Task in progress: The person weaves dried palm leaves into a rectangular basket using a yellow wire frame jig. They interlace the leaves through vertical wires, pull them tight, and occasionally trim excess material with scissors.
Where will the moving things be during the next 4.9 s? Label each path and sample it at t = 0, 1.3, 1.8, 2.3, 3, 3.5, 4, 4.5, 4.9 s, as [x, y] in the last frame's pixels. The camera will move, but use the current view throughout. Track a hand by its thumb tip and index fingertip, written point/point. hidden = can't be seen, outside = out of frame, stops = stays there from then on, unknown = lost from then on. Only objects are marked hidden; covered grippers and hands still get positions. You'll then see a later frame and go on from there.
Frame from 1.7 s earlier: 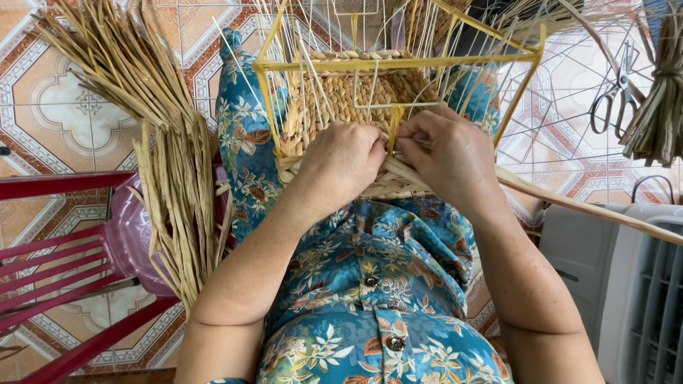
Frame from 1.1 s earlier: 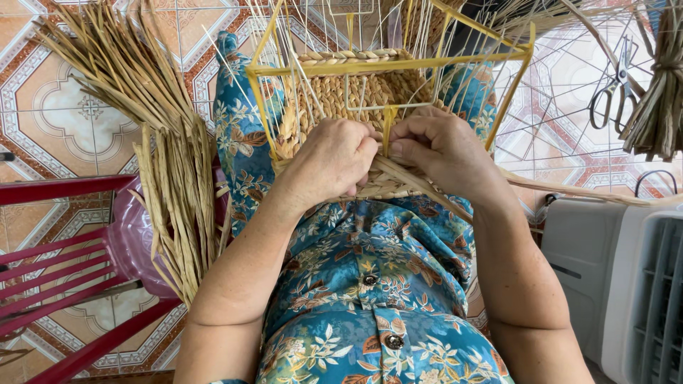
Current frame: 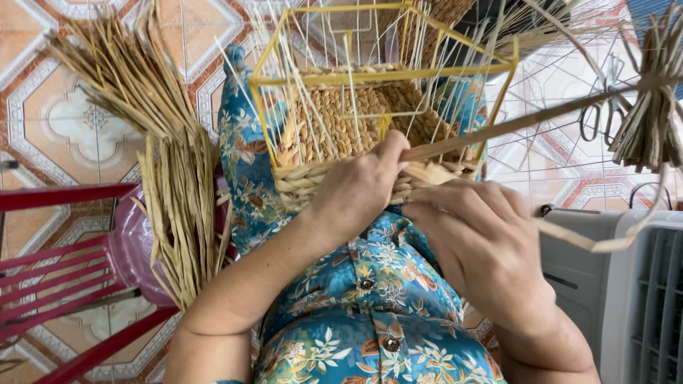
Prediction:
long dried leaf strand: [582, 241] [447, 239] [410, 183] [526, 134] [576, 163] [475, 174] [517, 177] [571, 261] [481, 228]
short dried leaf strand: [512, 125] [448, 173] [489, 171] [432, 167] [452, 198] [478, 234] [441, 188] [462, 150] [472, 157]
left hand: [398, 159]/[393, 159] [416, 167]/[426, 160] [412, 155]/[417, 156] [416, 160]/[402, 159] [416, 161]/[405, 165] [429, 163]/[429, 162] [422, 163]/[419, 145] [424, 163]/[418, 160] [444, 164]/[453, 146]
right hand: [419, 220]/[412, 205] [471, 175]/[482, 163] [416, 194]/[416, 169] [451, 178]/[445, 165] [475, 178]/[477, 145] [488, 183]/[496, 174] [465, 226]/[458, 211] [448, 161]/[449, 151] [486, 168]/[503, 148]

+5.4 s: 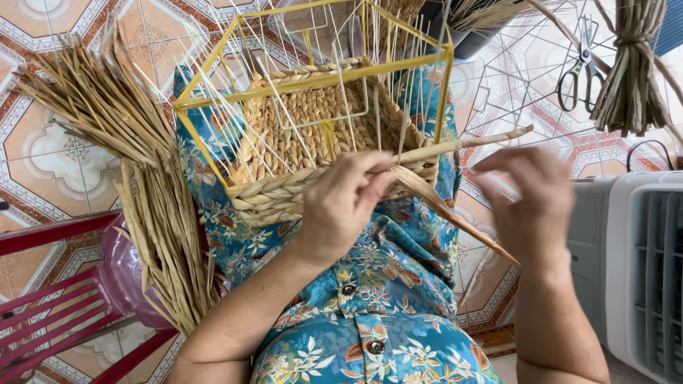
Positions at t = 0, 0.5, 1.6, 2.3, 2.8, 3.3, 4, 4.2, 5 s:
woven basket on yellow wire frame: [326, 126] [327, 126] [327, 123] [329, 129] [327, 129] [325, 127] [309, 126] [268, 135] [330, 138]
long dried leaf strand: [454, 217] [496, 120] [592, 167] [595, 143] [447, 165] [458, 162] [498, 73] [370, 16] [333, 123]
short dried leaf strand: [470, 142] [432, 169] [444, 201] [452, 108] [466, 97] [477, 126] [426, 100] [408, 91] [246, 197]
left hand: [400, 170]/[393, 154] [423, 147]/[410, 150] [432, 147]/[434, 139] [447, 170]/[426, 161] [430, 142]/[428, 137] [429, 163]/[436, 132] [446, 121]/[441, 116] [363, 77]/[354, 85] [227, 176]/[214, 156]
right hand: [462, 183]/[475, 171] [456, 177]/[458, 165] [469, 149]/[475, 147] [453, 137]/[453, 129] [452, 114]/[453, 93] [485, 148]/[469, 137] [456, 114]/[458, 103] [466, 143]/[467, 127] [454, 154]/[467, 129]

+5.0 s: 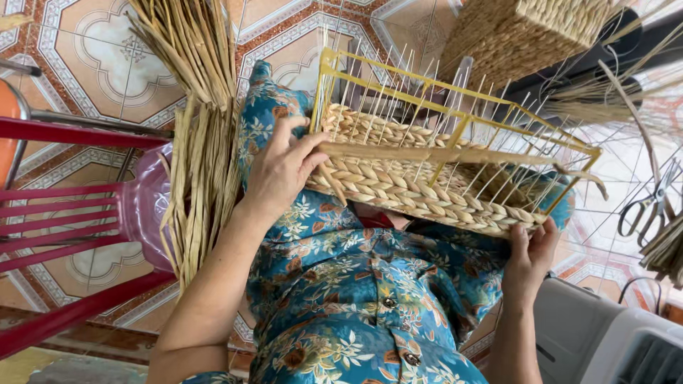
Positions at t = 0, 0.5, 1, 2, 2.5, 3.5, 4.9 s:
woven basket on yellow wire frame: [432, 165] [440, 160] [443, 158] [444, 160] [453, 158] [435, 158] [428, 144]
long dried leaf strand: [448, 156] [479, 98] [474, 159] [372, 170] [380, 182] [360, 169] [401, 201]
short dried leaf strand: [333, 183] [337, 178] [347, 173] [364, 137] hidden hidden hidden
left hand: [326, 157]/[325, 135] [327, 146]/[329, 138] [338, 141]/[340, 144] [355, 138]/[351, 138] [364, 138]/[366, 137] [346, 52]/[340, 31] [353, 221]/[355, 202]
right hand: [521, 225]/[542, 209] [377, 168]/[367, 150] [352, 176]/[350, 148] [367, 145]/[365, 118] [371, 145]/[379, 137] [367, 147]/[372, 142] [519, 172]/[515, 151]

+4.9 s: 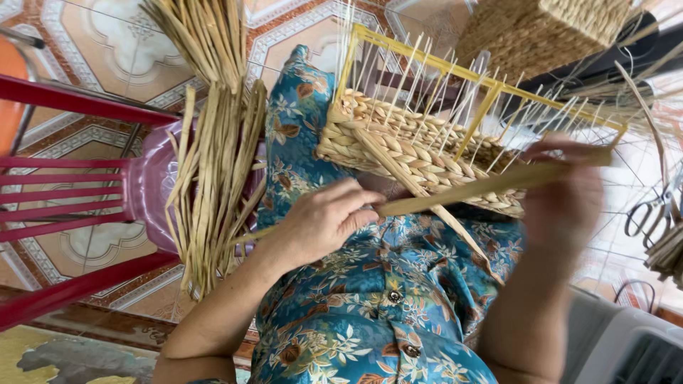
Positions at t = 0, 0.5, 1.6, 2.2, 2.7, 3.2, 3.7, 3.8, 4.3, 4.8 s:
woven basket on yellow wire frame: [459, 144] [471, 147] [470, 145] [475, 150] stops
long dried leaf strand: [427, 199] [444, 206] [486, 190] [415, 154] [401, 141] [504, 122] [432, 153] [432, 159] [490, 167] [576, 220]
broad dried leaf strand: [459, 194] hidden [397, 141] [423, 132] [540, 221] [419, 177] [437, 231] [438, 229] [404, 162] [530, 179]
left hand: [376, 216]/[378, 197] [383, 130]/[380, 120] [382, 125]/[374, 119] [401, 138]/[397, 138] [391, 135]/[386, 137] [389, 134]/[395, 134] [398, 138]/[398, 141] [398, 141]/[404, 142] [398, 127]/[397, 115] [409, 141]/[401, 142]
right hand: [553, 179]/[549, 157] [615, 216]/[631, 203] [390, 142]/[402, 122] [441, 121]/[440, 133] [413, 132]/[415, 137] [410, 127]/[408, 125] [439, 163]/[455, 140] [449, 171]/[459, 157] [402, 178]/[415, 156] [419, 156]/[421, 147]

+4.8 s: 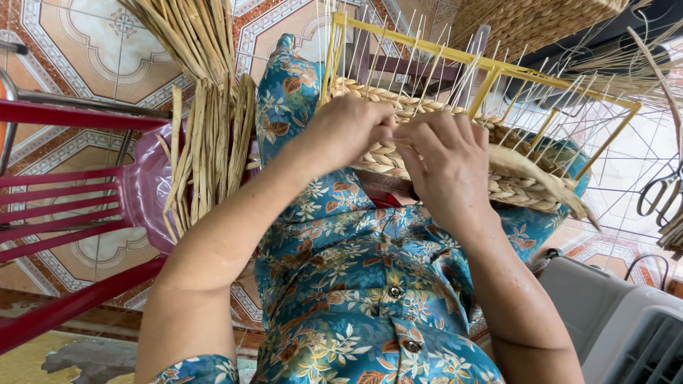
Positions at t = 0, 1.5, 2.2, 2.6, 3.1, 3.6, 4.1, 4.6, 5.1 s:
woven basket on yellow wire frame: [461, 133] [460, 133] [459, 130] [458, 132] [454, 133] [462, 135] [445, 131] [437, 121] [434, 127]
long dried leaf strand: [571, 203] [422, 163] [470, 123] [442, 157] [486, 169] [515, 188] [515, 182] [449, 157] [437, 158]
broad dried leaf strand: [518, 165] [430, 149] [404, 157] [457, 205] [428, 170] [531, 256] [493, 198] [454, 139] [472, 124]
left hand: [392, 130]/[384, 132] [408, 127]/[407, 121] [405, 130]/[405, 128] [415, 125]/[421, 131] [419, 127]/[413, 122] [415, 140]/[413, 144] [401, 138]/[403, 138] [414, 126]/[424, 116] [416, 133]/[426, 122]
right hand: [401, 148]/[402, 138] [447, 177]/[451, 174] [416, 141]/[418, 130] [455, 166]/[474, 168] [441, 187]/[445, 178] [438, 124]/[446, 126] [419, 122]/[421, 121] [466, 146]/[463, 143] [453, 142]/[480, 113]

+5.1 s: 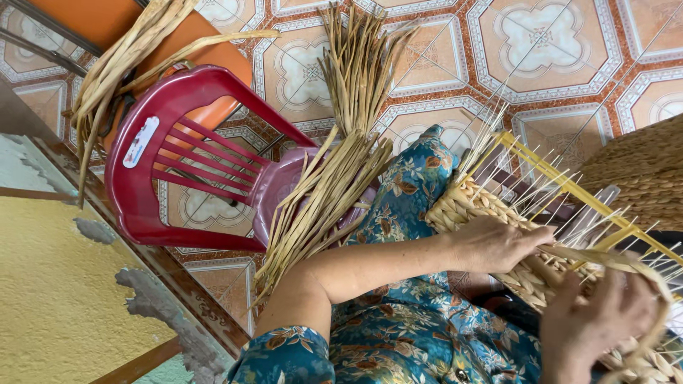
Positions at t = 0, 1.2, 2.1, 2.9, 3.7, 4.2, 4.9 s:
woven basket on yellow wire frame: [555, 245] [569, 261] [576, 259] [573, 262] [585, 272] [578, 268] [577, 264]
long dried leaf strand: [546, 274] [514, 273] [532, 296] [594, 245] [587, 292] [592, 294] hidden
broad dried leaf strand: [608, 259] [605, 288] [590, 306] outside [572, 341] [620, 295] [605, 224]
left hand: [533, 243]/[548, 238] [530, 256]/[523, 254] [556, 252]/[553, 240] [536, 249]/[532, 248] [561, 256]/[572, 243] [573, 272]/[570, 266] [567, 257]/[564, 257]
right hand: [578, 267]/[619, 254] [600, 290]/[579, 270] [535, 326]/[550, 321] [575, 269]/[576, 269] [597, 315]/[618, 322] [626, 320]/[638, 323] [606, 258]/[628, 239]

